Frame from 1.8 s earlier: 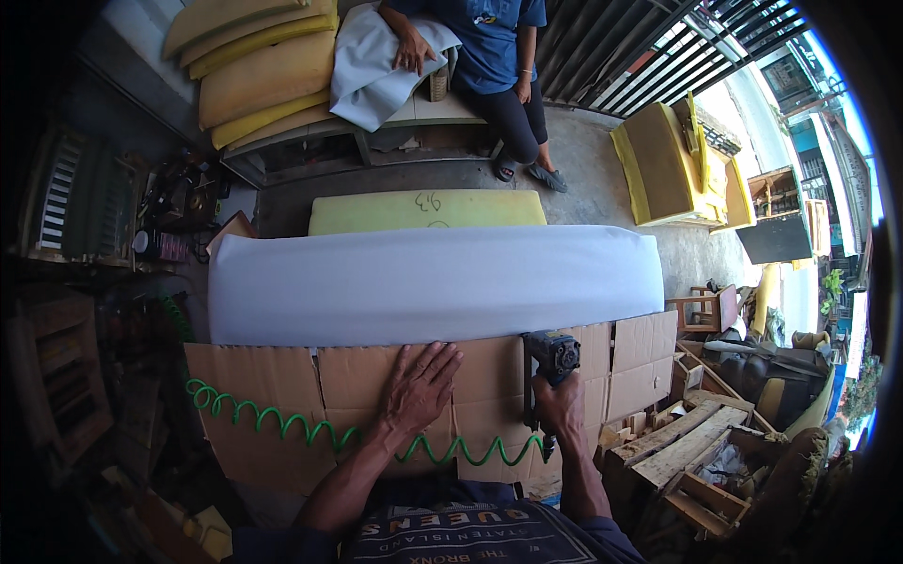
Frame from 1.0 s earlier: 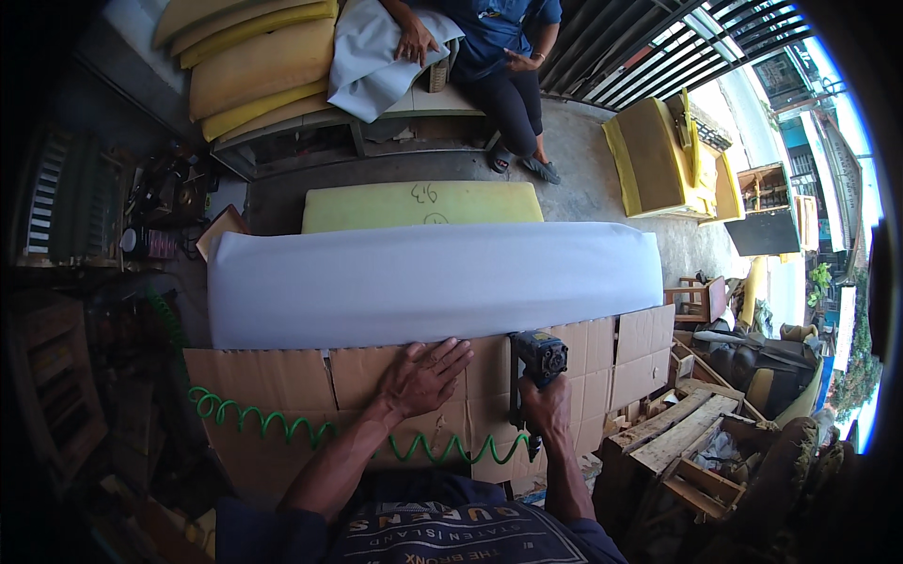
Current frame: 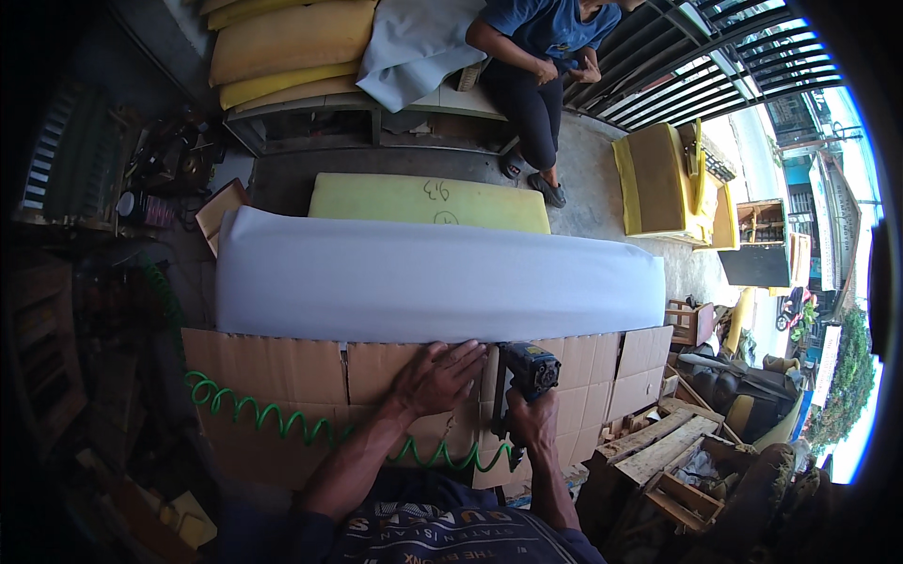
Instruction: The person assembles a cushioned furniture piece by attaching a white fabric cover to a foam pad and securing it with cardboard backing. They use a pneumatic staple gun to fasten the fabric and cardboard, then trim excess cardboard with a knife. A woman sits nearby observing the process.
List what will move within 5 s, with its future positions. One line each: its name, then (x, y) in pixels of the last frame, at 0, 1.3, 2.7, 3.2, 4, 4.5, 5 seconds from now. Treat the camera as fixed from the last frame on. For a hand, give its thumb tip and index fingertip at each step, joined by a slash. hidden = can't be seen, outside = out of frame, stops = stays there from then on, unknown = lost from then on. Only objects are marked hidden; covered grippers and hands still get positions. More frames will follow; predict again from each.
pneumatic staple gun: (526, 376) (506, 377) (479, 383) (462, 390) (485, 404) (676, 445) (677, 367)
left hand: (468, 380)/(482, 359) (445, 358)/(456, 333) (416, 292)/(414, 256) (418, 293)/(417, 258) (410, 288)/(410, 258) (450, 289)/(443, 262) (608, 364)/(620, 341)
right hand: (515, 387)/(513, 387) (492, 392)/(491, 381) (462, 399)/(461, 393) (444, 413)/(446, 392) (474, 428)/(474, 432) (668, 458)/(667, 455) (672, 377)/(666, 381)

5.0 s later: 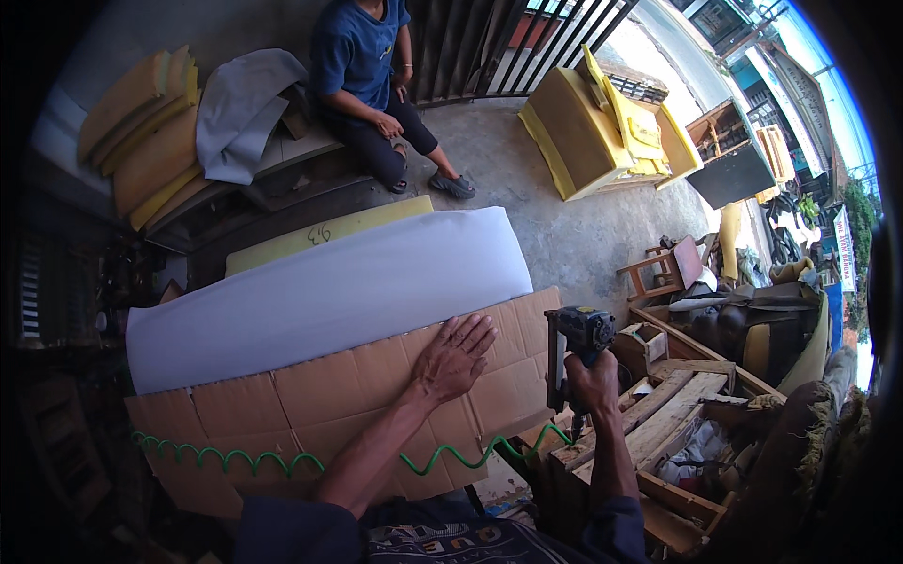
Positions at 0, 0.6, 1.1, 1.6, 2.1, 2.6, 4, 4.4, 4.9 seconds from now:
pneumatic staple gun: (578, 341) (553, 322) (536, 316) (529, 320) (517, 326) (499, 332) (487, 363) (462, 333) (480, 355)
left hand: (483, 361)/(492, 330) (480, 358)/(486, 328) (481, 353)/(489, 323) (483, 353)/(491, 325) (461, 359)/(470, 330) (447, 365)/(455, 338) (437, 439)/(432, 404) (444, 445)/(436, 403) (443, 438)/(437, 391)
right hand: (571, 357)/(571, 363) (547, 335)/(551, 343) (531, 332)/(535, 333) (521, 336)/(526, 339) (508, 343)/(511, 350) (491, 348)/(496, 353) (480, 384)/(485, 387) (457, 351)/(468, 356) (477, 374)/(480, 382)

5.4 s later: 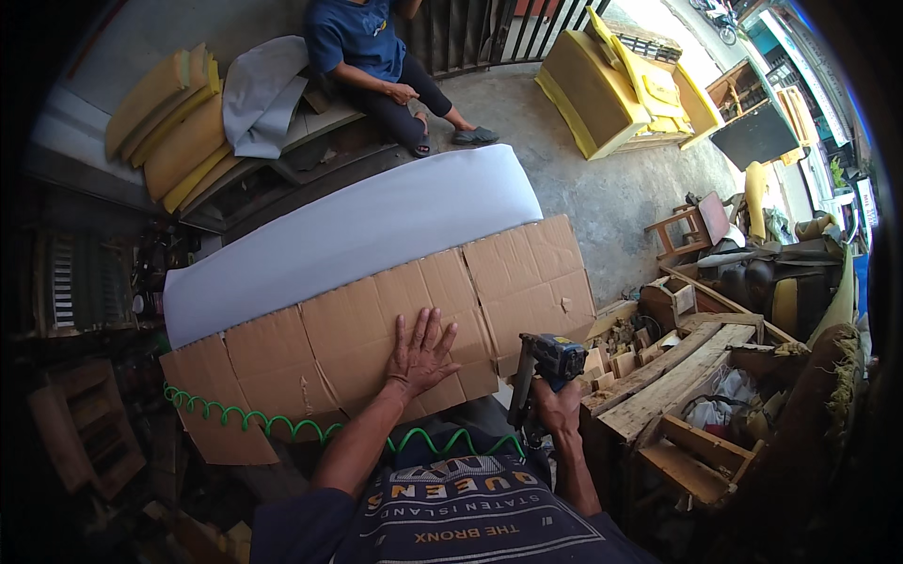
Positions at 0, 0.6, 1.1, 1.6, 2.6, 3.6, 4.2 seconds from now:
pneumatic staple gun: (549, 365) (518, 347) (542, 342) (555, 352) (566, 343) (327, 364) (253, 367)
left hand: (459, 368)/(452, 324) (463, 367)/(454, 320) (460, 360)/(455, 316) (495, 348)/(486, 305) (481, 324)/(475, 290) (233, 396)/(234, 392) (224, 418)/(227, 421)
right hand: (540, 379)/(538, 377) (504, 365)/(512, 368) (531, 357)/(535, 361) (549, 365)/(549, 365) (556, 364)/(558, 365) (297, 385)/(306, 378) (229, 385)/(237, 384)

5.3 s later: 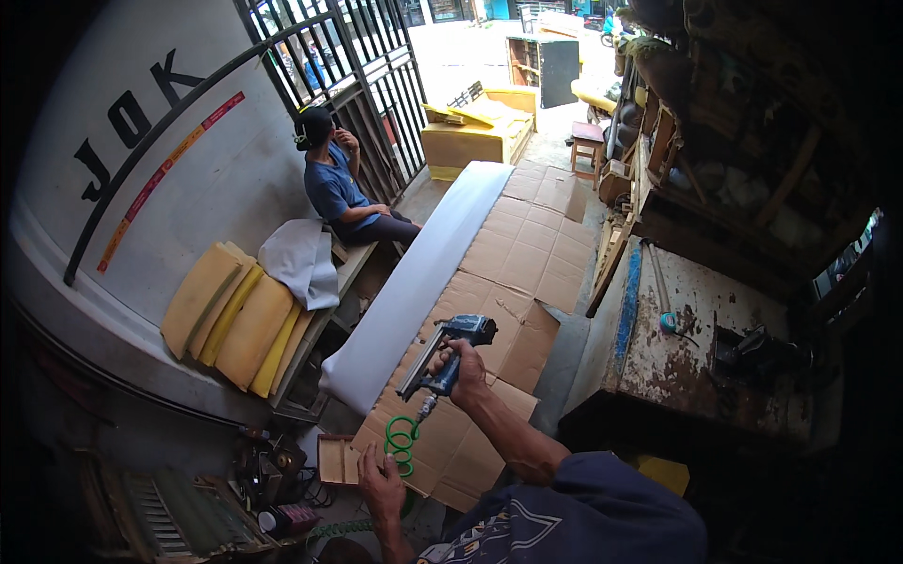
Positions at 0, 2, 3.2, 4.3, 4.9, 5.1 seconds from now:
left hand: (387, 455)/(372, 444) (450, 544)/(444, 536) (570, 540)/(565, 536) (523, 544)/(526, 542) outside outside

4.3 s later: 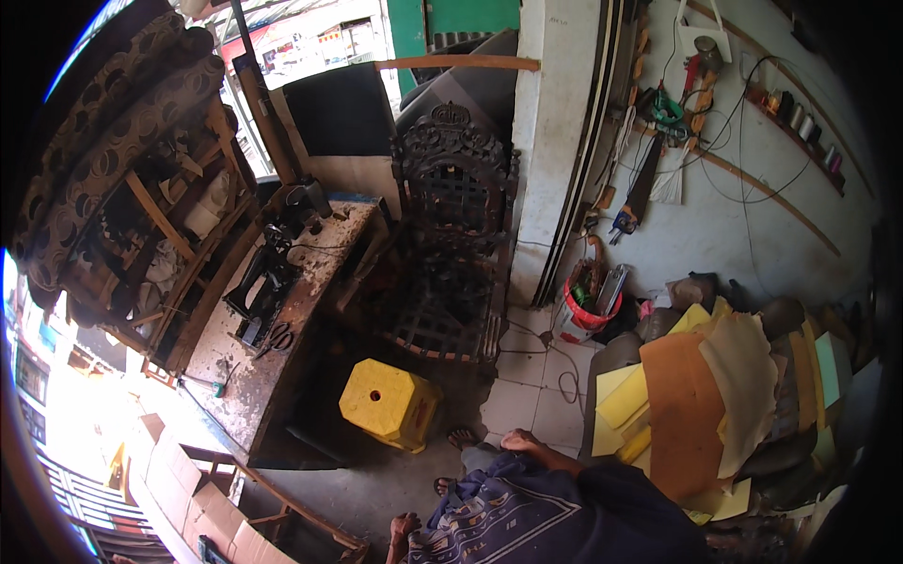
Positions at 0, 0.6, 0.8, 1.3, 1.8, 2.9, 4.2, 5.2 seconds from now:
long-bladed knife: hidden hidden hidden hidden hidden (208, 500) outside outside
brown cardboard sheet: (205, 515) (205, 515) (205, 515) (205, 515) (205, 515) (205, 515) (271, 551) (269, 549)
left hand: (421, 522)/(422, 517) (452, 505)/(458, 516) (496, 459)/(494, 463) (513, 444)/(510, 452) (509, 430)/(508, 437) (420, 543)/(422, 533) outside outside
right hand: (504, 443)/(503, 446) (561, 319)/(561, 321) (565, 285)/(566, 284) (576, 292)/(577, 288) (571, 263)/(571, 257) (302, 481)/(285, 483) (241, 549)/(247, 561) outside

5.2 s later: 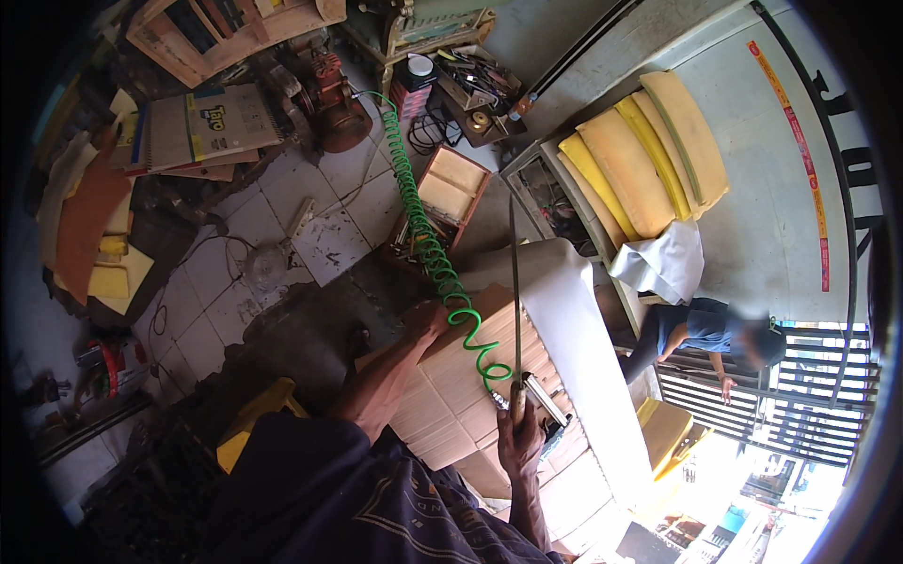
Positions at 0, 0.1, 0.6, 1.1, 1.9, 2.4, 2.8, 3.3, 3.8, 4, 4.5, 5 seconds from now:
long-bladed knife: (516, 317) (511, 322) (430, 328) (418, 333) (425, 348) (425, 349) (459, 370) (474, 402) (482, 415) (497, 433) (494, 433) (514, 459)
brown cardboard sheet: (473, 395) (472, 394) (479, 413) (486, 426) (484, 414) (499, 418) (482, 411) (470, 407) (454, 408) (456, 410) (446, 420) (440, 423)
left hand: (456, 308)/(445, 309) (460, 308)/(462, 308) (438, 358)/(430, 366) (436, 368)/(436, 370) (436, 353)/(433, 363) (435, 366)/(432, 369) (421, 355)/(417, 359) (401, 354)/(398, 359) (389, 349)/(386, 349) (384, 344)/(381, 343) (369, 339)/(363, 345) (360, 338)/(349, 341)
right hand: (501, 413)/(522, 393) (498, 418)/(517, 402) (466, 405)/(464, 363) (448, 362)/(447, 346) (448, 357)/(458, 360) (458, 362)/(464, 359) (477, 400)/(477, 388) (508, 446)/(499, 415) (517, 459)/(506, 431) (528, 474)/(516, 445) (519, 465)/(507, 443) (542, 499)/(532, 472)

